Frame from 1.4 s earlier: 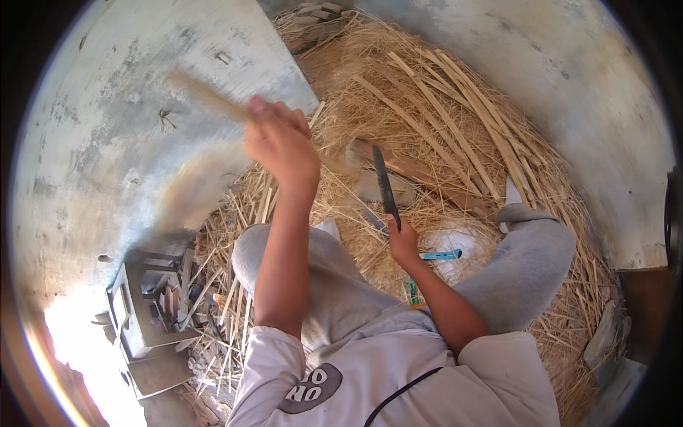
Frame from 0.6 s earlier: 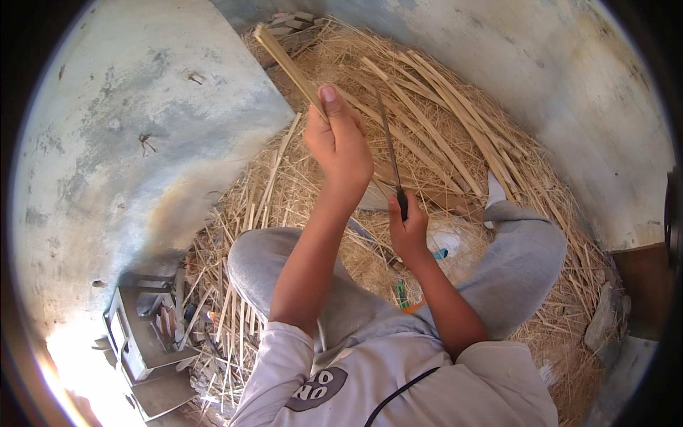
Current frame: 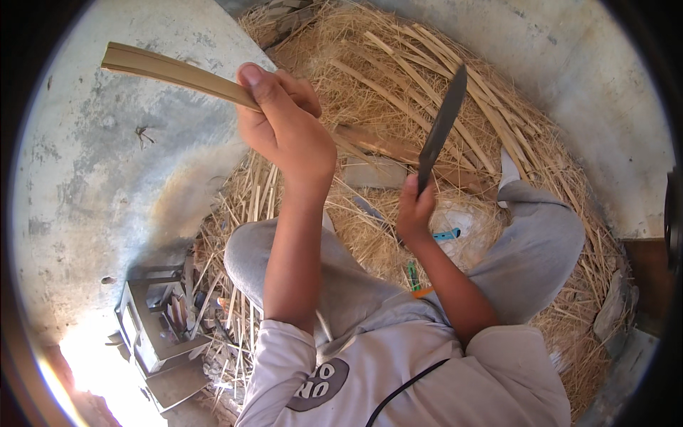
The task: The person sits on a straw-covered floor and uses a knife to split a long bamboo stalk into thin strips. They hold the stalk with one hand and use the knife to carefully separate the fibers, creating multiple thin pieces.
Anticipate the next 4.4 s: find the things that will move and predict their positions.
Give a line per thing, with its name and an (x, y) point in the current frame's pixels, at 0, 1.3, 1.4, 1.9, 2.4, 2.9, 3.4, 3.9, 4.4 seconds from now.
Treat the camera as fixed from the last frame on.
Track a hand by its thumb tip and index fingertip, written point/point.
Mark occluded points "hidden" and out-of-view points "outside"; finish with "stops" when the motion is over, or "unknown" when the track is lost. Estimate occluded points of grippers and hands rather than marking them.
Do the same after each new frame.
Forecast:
long bamboo strip: (288, 117) (266, 113) (273, 105) (308, 98) (288, 128) (296, 120) (274, 111) (266, 117) (299, 106)
large black knife: (437, 139) (394, 148) (390, 185) (403, 137) (419, 129) (414, 130) (387, 169) (377, 147) (383, 150)
left hand: (252, 67)/(291, 93) (207, 75)/(245, 98) (224, 62)/(257, 89) (253, 73)/(304, 98) (213, 91)/(273, 126) (238, 76)/(281, 116) (204, 70)/(255, 98) (198, 75)/(238, 105) (274, 60)/(301, 77)
right hand: (408, 178)/(404, 186) (383, 183)/(384, 189) (383, 194)/(387, 202) (397, 166)/(396, 178) (410, 157)/(407, 169) (406, 157)/(405, 172) (386, 183)/(389, 196) (378, 172)/(381, 181) (379, 162)/(386, 175)

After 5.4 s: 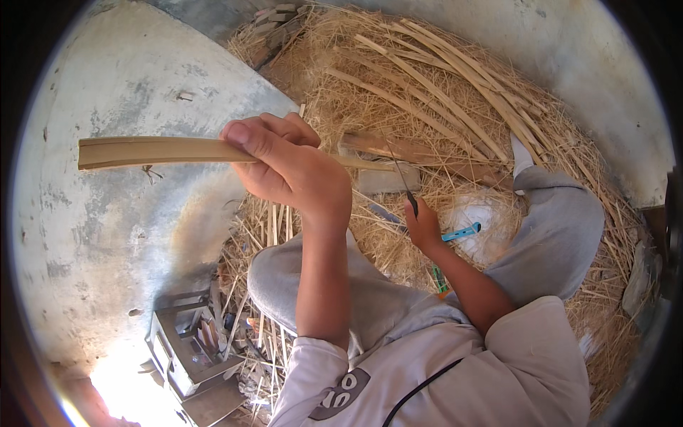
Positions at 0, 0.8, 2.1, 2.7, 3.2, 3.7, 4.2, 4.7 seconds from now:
long bamboo strip: (293, 155) (312, 149) (309, 151) (308, 149) (229, 215) (252, 236) (281, 225) (299, 201)
large black knife: (407, 188) (417, 187) (386, 168) (413, 174) (421, 186) (439, 186) (430, 188) (439, 205)
blue utility knife: (461, 233) (461, 233) (461, 233) (461, 233) (461, 233) (461, 233) (461, 233) (464, 171)
left hand: (226, 123)/(271, 147) (252, 114)/(289, 144) (199, 138)/(257, 144) (189, 131)/(248, 143) (122, 294)/(147, 261) (139, 252)/(174, 229) (160, 206)/(183, 198) (152, 202)/(159, 198)
right hand: (408, 203)/(413, 212) (408, 201)/(411, 205) (394, 197)/(398, 206) (413, 195)/(418, 201) (425, 210)/(430, 213) (460, 229)/(461, 222) (448, 226)/(452, 215) (472, 164)/(474, 157)

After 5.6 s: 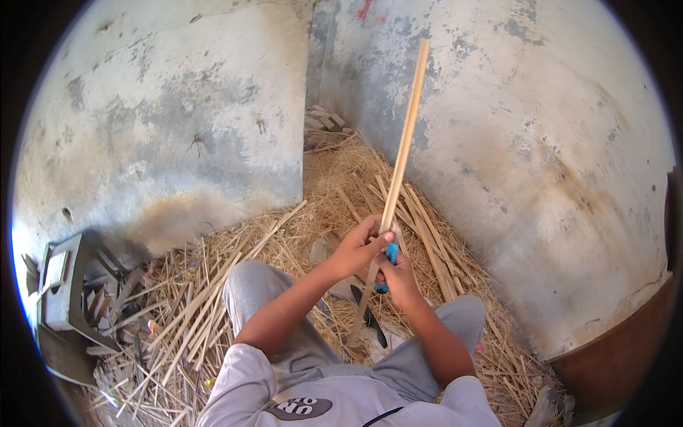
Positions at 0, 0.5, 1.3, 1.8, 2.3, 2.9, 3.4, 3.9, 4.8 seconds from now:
long bamboo strip: (391, 208) (355, 199) (341, 232) (344, 219) (357, 229) (384, 213) (396, 213) (363, 253) (362, 269)
blue utility knife: (388, 265) (412, 247) (431, 306) (438, 300) (445, 227) (459, 233) (503, 248) (405, 259) (430, 244)
left hand: (390, 231)/(391, 220) (353, 218)/(362, 205) (355, 220)/(363, 212) (356, 217)/(361, 211) (366, 220)/(376, 220) (387, 231)/(391, 221) (381, 244)/(388, 232) (358, 268)/(357, 265) (353, 287)/(358, 272)
right hand: (378, 250)/(377, 260) (414, 228)/(402, 237) (425, 296)/(423, 302) (440, 293)/(437, 295) (455, 201)/(444, 215) (437, 243)/(440, 245) (458, 251)/(458, 252) (381, 267)/(392, 269) (414, 245)/(419, 257)

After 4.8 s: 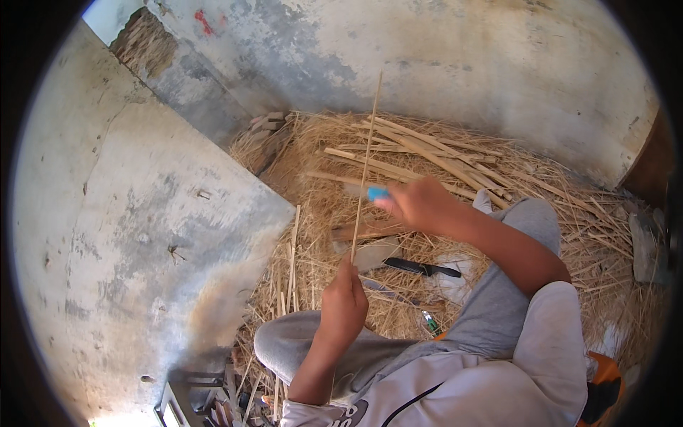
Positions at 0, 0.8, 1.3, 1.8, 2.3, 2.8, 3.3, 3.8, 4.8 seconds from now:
long bamboo strip: (353, 254) (367, 257) (405, 255) (365, 243) (361, 250) (394, 257) (378, 243) (364, 261) (363, 265)
blue utility knife: (379, 194) (398, 193) (498, 91) (394, 200) (381, 199) (436, 113) (485, 108) (385, 223) (389, 193)
left hand: (357, 277)/(352, 259) (365, 287)/(361, 265) (380, 307)/(382, 285) (364, 270)/(366, 252) (365, 270)/(366, 257) (389, 287)/(396, 275) (371, 288)/(387, 284) (361, 259)/(367, 269) (365, 275)/(370, 288)
right hand: (383, 193)/(404, 194) (402, 198)/(419, 199) (489, 91)/(494, 116) (393, 206)/(412, 205) (384, 203)/(406, 203) (434, 117)/(450, 133) (481, 103)/(483, 130) (385, 232)/(405, 228) (391, 194)/(412, 201)

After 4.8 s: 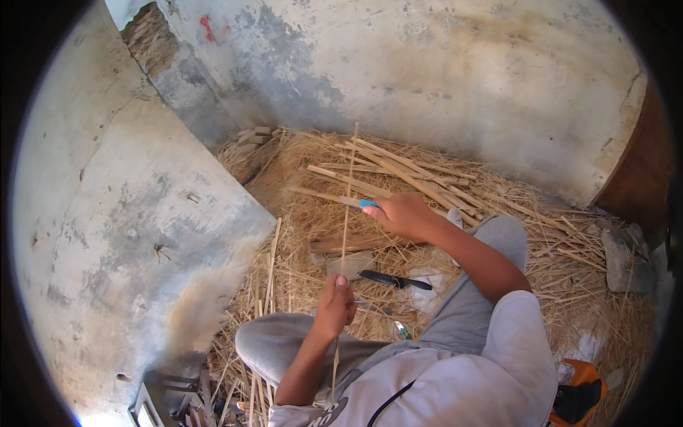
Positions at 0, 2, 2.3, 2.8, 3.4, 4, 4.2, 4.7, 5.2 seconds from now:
long bamboo strip: (343, 267) (366, 267) (339, 254) (335, 261) (376, 259) (333, 260) (331, 258) (372, 249) (337, 262)
blue utility knife: (368, 205) (422, 142) (372, 194) (347, 237) (454, 121) (348, 229) (348, 213) (441, 118) (349, 229)
left hand: (344, 276)/(348, 289) (362, 292)/(364, 304) (348, 266)/(349, 280) (348, 279)/(341, 280) (370, 315)/(360, 317) (339, 273)/(341, 281) (341, 276)/(340, 287) (365, 298)/(358, 306) (341, 266)/(348, 277)
right hand: (370, 205)/(389, 213) (417, 141)/(419, 162) (370, 202)/(377, 210) (351, 249)/(367, 238) (445, 116)/(447, 142) (350, 240)/(365, 234) (350, 217)/(366, 215) (440, 117)/(442, 140) (352, 236)/(368, 235)

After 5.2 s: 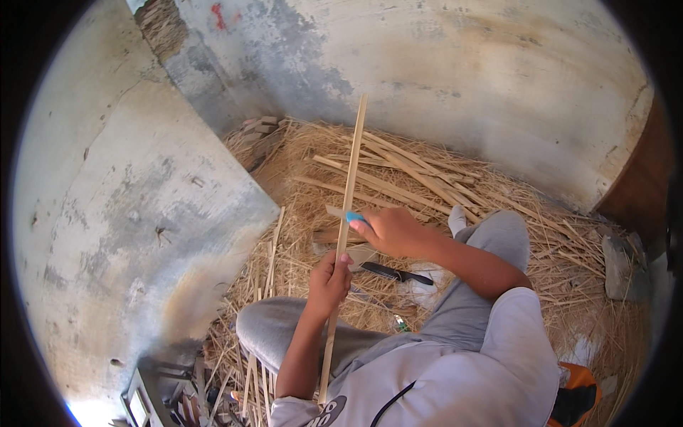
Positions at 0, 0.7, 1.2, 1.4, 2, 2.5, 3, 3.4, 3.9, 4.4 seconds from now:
long bamboo strip: (340, 251) (368, 253) (327, 238) (228, 210) (195, 211) (339, 219) (376, 191) (335, 214) (341, 229) (371, 242)
blue utility knife: (354, 218) (416, 135) (426, 129) (425, 131) (408, 150) (395, 164) (423, 134) (359, 189) (358, 198) (459, 106)
left hand: (345, 255)/(351, 266) (364, 279)/(366, 294) (321, 258)/(333, 273) (227, 178)/(244, 186) (190, 218)/(191, 202) (356, 219)/(364, 208) (375, 263)/(355, 239) (342, 236)/(350, 252) (344, 244)/(351, 267) (363, 279)/(370, 298)
right hand: (357, 225)/(372, 224) (422, 132)/(433, 153) (426, 129)/(436, 155) (425, 127)/(435, 153) (393, 148)/(399, 167) (371, 149)/(392, 159) (393, 133)/(412, 143) (362, 193)/(371, 193) (358, 206)/(371, 199) (446, 110)/(443, 123)

